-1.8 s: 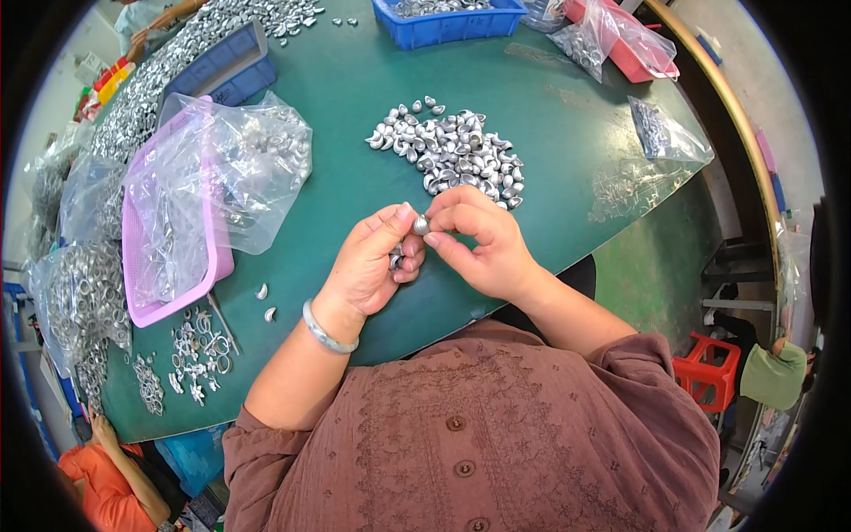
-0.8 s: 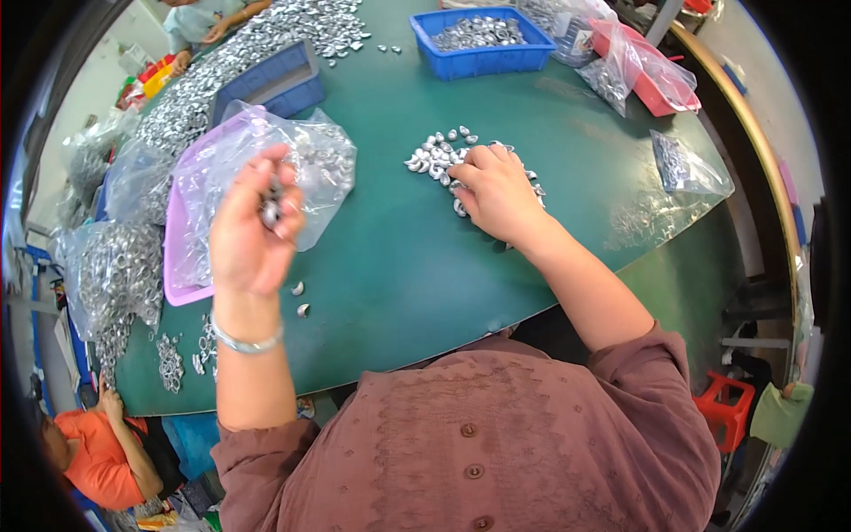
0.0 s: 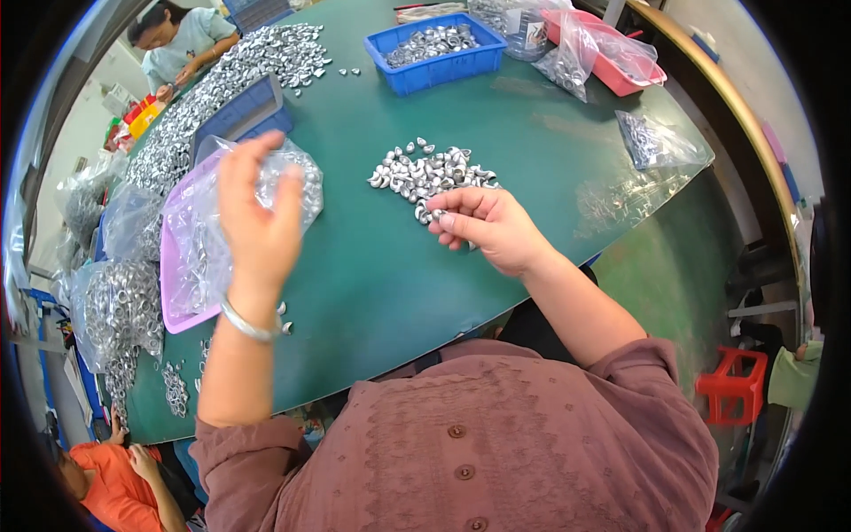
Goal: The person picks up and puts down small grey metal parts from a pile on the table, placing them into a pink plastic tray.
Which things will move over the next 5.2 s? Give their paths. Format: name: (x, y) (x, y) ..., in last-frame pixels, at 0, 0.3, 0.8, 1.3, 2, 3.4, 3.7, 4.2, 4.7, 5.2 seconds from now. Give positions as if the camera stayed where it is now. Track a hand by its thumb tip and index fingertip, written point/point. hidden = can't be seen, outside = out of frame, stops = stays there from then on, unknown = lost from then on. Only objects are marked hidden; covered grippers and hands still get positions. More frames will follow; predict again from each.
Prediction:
small grey metal part: (437, 215) (432, 252) (434, 264) (431, 266) (431, 271) (423, 271) (424, 273) (426, 274) (298, 240) (283, 239)
left hand: (289, 168)/(279, 140) (427, 259)/(424, 249) (425, 257)/(427, 260) (411, 258)/(423, 262) (419, 269)/(421, 262) (408, 269)/(425, 258) (410, 271)/(424, 259) (412, 274)/(425, 258) (294, 251)/(298, 232) (279, 252)/(280, 232)
right hand: (444, 218)/(431, 208) (437, 257)/(428, 243) (445, 270)/(434, 254) (444, 271)/(437, 261) (445, 276)/(437, 247) (437, 278)/(438, 269) (438, 278)/(439, 271) (441, 276)/(437, 271) stops

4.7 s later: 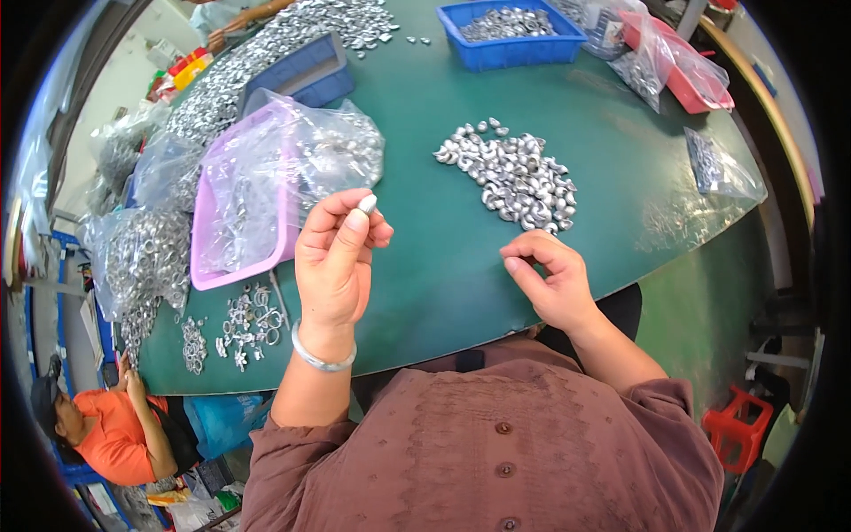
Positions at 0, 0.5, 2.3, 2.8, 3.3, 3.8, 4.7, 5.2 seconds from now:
small grey metal part: (367, 203) (349, 200) (300, 199) (453, 221) (501, 225) (537, 17) hidden hidden
left hand: (362, 214)/(369, 195) (343, 213)/(346, 192) (303, 209)/(298, 196) (445, 233)/(444, 218) (489, 225)/(491, 210) (463, 214)/(464, 206) (428, 211)/(426, 186) (423, 190)/(425, 170)
right hand: (512, 262)/(510, 256) (513, 266)/(508, 259) (511, 265)/(508, 260) (494, 248)/(488, 227) (510, 232)/(506, 220) (526, 19)/(534, 16) (459, 199)/(450, 174) (469, 203)/(469, 198)

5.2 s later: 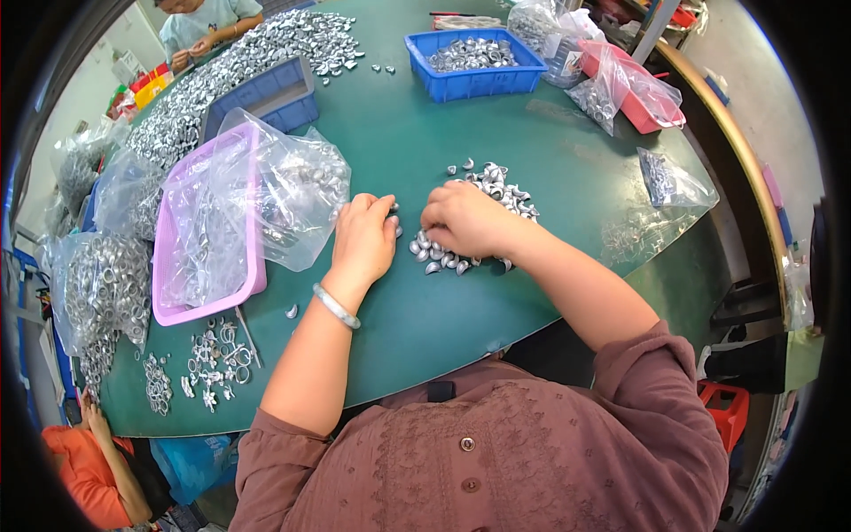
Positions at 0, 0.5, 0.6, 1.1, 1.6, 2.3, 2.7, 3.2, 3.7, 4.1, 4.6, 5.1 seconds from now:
small grey metal part: (394, 207) (400, 214) (405, 208) (422, 227) (412, 229) (411, 231) (411, 233) (411, 229) (412, 226) (415, 231) (374, 236) hidden
left hand: (390, 219)/(392, 199) (397, 211)/(399, 213) (399, 209)/(404, 212) (416, 229)/(420, 223) (396, 218)/(411, 223) (395, 219)/(407, 236) (394, 219)/(404, 237) (393, 216)/(406, 231) (396, 216)/(410, 230) (401, 223)/(414, 232) (366, 206)/(385, 217) (405, 250)/(400, 231)
right hand: (436, 231)/(435, 226) (429, 227)/(421, 214) (425, 229)/(418, 212) (429, 231)/(426, 219) (429, 231)/(430, 226) (429, 232)/(424, 225) (427, 237)/(423, 228) (431, 234)/(425, 229) (430, 232)/(429, 228) (430, 233)/(432, 227) (433, 225)/(429, 219) (430, 236)/(425, 230)

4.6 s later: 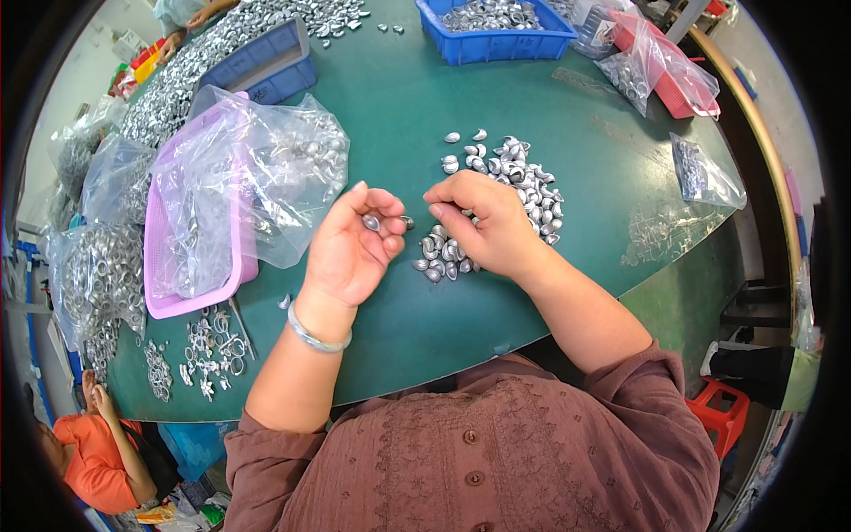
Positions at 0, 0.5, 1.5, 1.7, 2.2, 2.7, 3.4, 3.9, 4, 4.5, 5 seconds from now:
small grey metal part: (371, 222) hidden hidden hidden hidden (395, 239) (393, 236) (387, 226) (379, 223) (345, 216) hidden
small grey metal part: (407, 222) (406, 221) (423, 208) (417, 207) (416, 208) (416, 208) (406, 208) (393, 204) (384, 202) (353, 219) hidden
small grey metal part: hidden hidden hidden hidden hidden hidden hidden hidden hidden (396, 238) (411, 210)
left hand: (362, 186)/(384, 199) (408, 233)/(403, 211) (420, 219)/(426, 195) (410, 211)/(423, 197) (403, 205)/(423, 196) (400, 201)/(421, 204) (384, 194)/(403, 211) (372, 189)/(387, 209) (365, 185)/(380, 204) (337, 181)/(352, 176) (392, 202)/(401, 209)
right hand: (439, 210)/(435, 203) (437, 219)/(431, 213) (433, 218)/(438, 204) (430, 218)/(438, 207) (437, 215)/(437, 209) (437, 217)/(435, 213) (434, 223)/(434, 219) (434, 222)/(433, 216) (430, 225)/(431, 216) (408, 241)/(397, 229) (420, 215)/(409, 207)

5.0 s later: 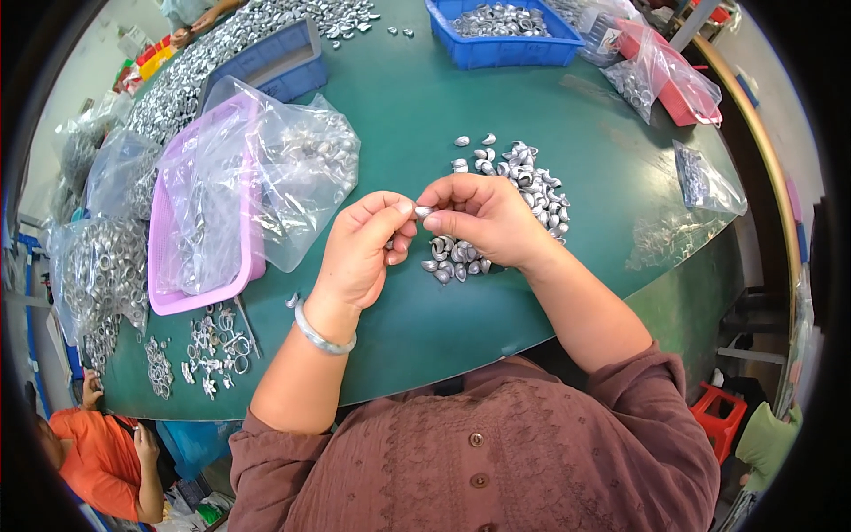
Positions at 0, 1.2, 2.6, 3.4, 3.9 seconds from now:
small grey metal part: (423, 211) (428, 211) (433, 214) (427, 212) (439, 224)
left hand: (404, 203)/(412, 210) (415, 211)/(423, 209) (422, 210)/(426, 216) (429, 221)/(422, 212) (438, 234)/(426, 217)
right hand: (432, 217)/(421, 208) (435, 217)/(427, 207) (439, 224)/(438, 183) (443, 222)/(440, 205) (449, 227)/(442, 214)

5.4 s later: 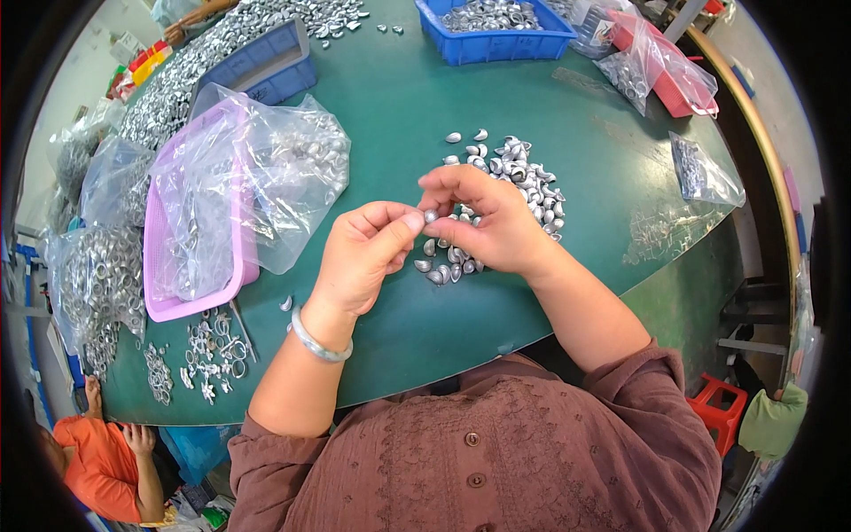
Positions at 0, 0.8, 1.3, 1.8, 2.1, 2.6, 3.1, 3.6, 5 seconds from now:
small grey metal part: hidden hidden hidden hidden hidden (388, 240) (366, 239) (389, 251) hidden
small grey metal part: (429, 215) (423, 214) (423, 213) (415, 209) (415, 209) (401, 204) (380, 217) hidden hidden
left hand: (413, 212)/(422, 223) (405, 207)/(418, 214) (404, 204)/(414, 212) (398, 204)/(416, 208) (404, 208)/(418, 196) (389, 204)/(407, 186) (371, 193)/(385, 193) (401, 207)/(414, 215) (415, 217)/(421, 216)
right hand: (433, 226)/(425, 190) (434, 221)/(433, 209) (434, 219)/(435, 208) (432, 222)/(433, 208) (432, 220)/(435, 212) (438, 213)/(439, 204) (442, 248)/(432, 243) (442, 223)/(434, 204) (434, 226)/(435, 213)

